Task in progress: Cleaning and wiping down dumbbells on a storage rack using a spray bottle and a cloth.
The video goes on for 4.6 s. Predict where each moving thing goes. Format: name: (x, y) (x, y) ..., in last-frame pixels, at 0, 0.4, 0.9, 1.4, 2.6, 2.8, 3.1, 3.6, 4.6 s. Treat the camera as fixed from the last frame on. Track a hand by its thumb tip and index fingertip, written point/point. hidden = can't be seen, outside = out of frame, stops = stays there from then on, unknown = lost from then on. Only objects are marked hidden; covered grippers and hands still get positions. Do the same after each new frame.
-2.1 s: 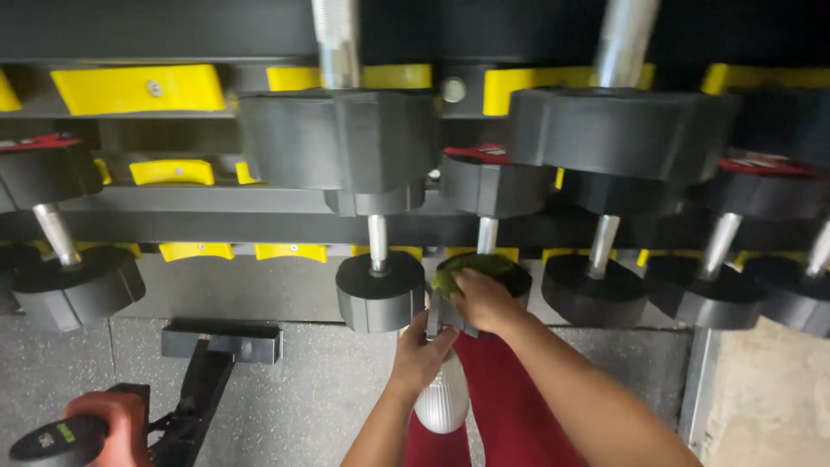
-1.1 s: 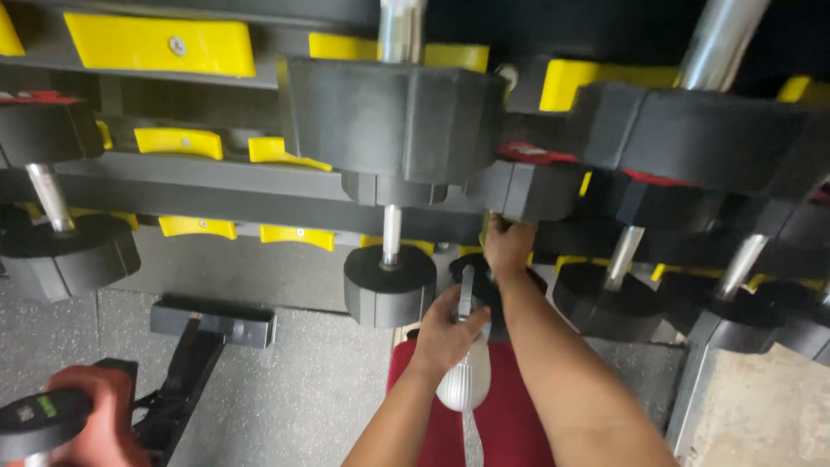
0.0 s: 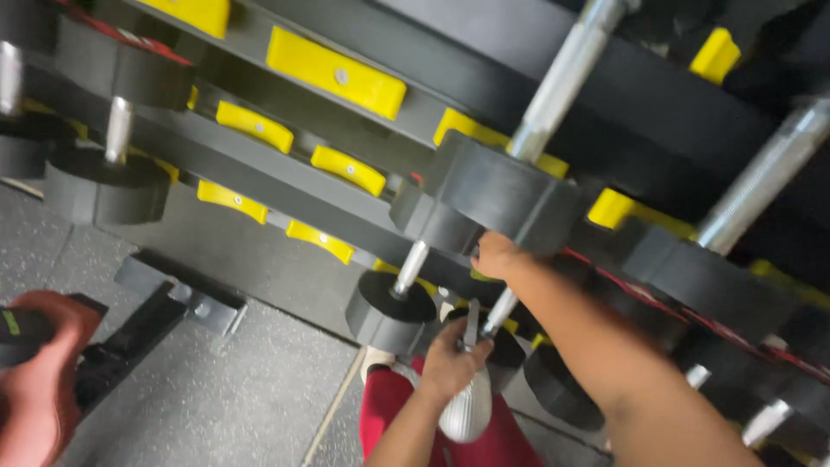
white ribbed spray bottle: (466, 389) (491, 396) (491, 405) (522, 395) (369, 353) (348, 347) (344, 337) (343, 358) (345, 413)
olive green cloth: (480, 269) (508, 269) (519, 269) (561, 294) (412, 174) (399, 165) (412, 214) (453, 250) (436, 332)
left hand: (489, 343)/(475, 325) (515, 348)/(494, 322) (514, 358)/(496, 332) (552, 348)/(532, 323) (386, 307)/(375, 287) (366, 301)/(359, 283) (377, 292)/(372, 270) (378, 317)/(374, 296) (360, 364)/(358, 356)
right hand: (472, 259)/(482, 249) (524, 294)/(505, 280) (524, 295)/(513, 273) (578, 279)/(582, 273) (378, 192)/(387, 180) (380, 213)/(386, 201) (430, 267)/(408, 244) (470, 240)/(484, 229) (428, 374)/(427, 345)

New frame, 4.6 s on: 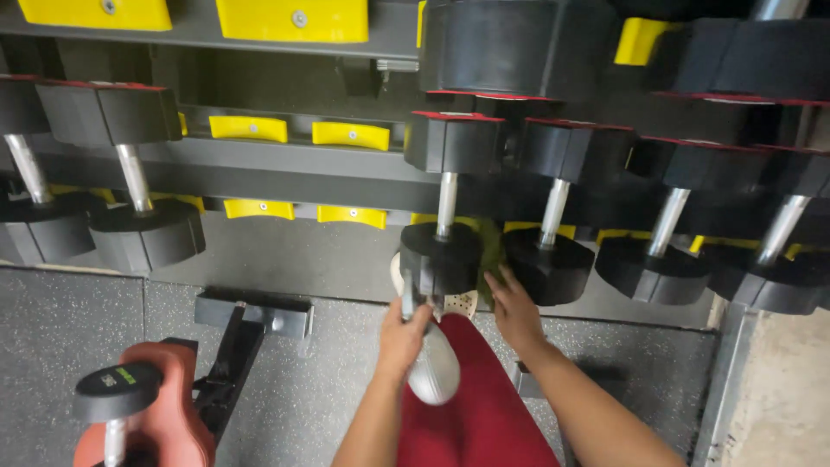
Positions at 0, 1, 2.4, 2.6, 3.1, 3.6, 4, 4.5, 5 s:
white ribbed spray bottle: (429, 355) (377, 353) (302, 319) (313, 300) (315, 256) (287, 236) (254, 238) (194, 245) (237, 239)
olive green cloth: (490, 257) (448, 261) (284, 177) (311, 186) (412, 196) (418, 197) (352, 186) (201, 176) (393, 174)
left hand: (426, 307)/(422, 302) (406, 317)/(404, 298) (309, 276)/(303, 262) (316, 255)/(313, 247) (310, 213)/(314, 216) (285, 193)/(287, 204) (252, 197)/(251, 200) (197, 205)/(198, 201) (243, 195)/(245, 190)
right hand: (497, 299)/(486, 272) (451, 279)/(446, 261) (290, 214)/(277, 188) (324, 209)/(310, 193) (419, 212)/(419, 199) (417, 212)/(422, 194) (348, 212)/(347, 190) (227, 191)/(203, 177) (386, 179)/(399, 166)

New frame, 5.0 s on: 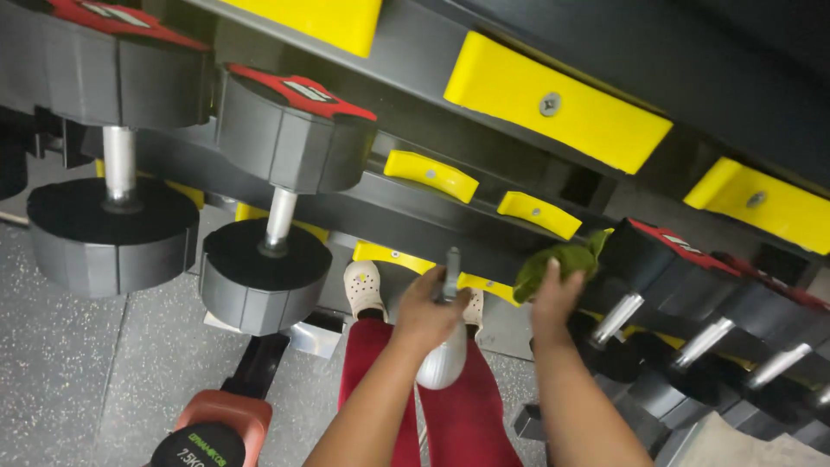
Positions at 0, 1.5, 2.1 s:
white ribbed spray bottle: (444, 340) (449, 349) (454, 358)
olive green cloth: (560, 263) (516, 198) (492, 163)
left hand: (467, 292)/(446, 270) (468, 296)/(442, 271) (474, 305)/(458, 285)
right hand: (553, 268)/(567, 257) (534, 248)/(526, 214) (531, 167)/(546, 142)

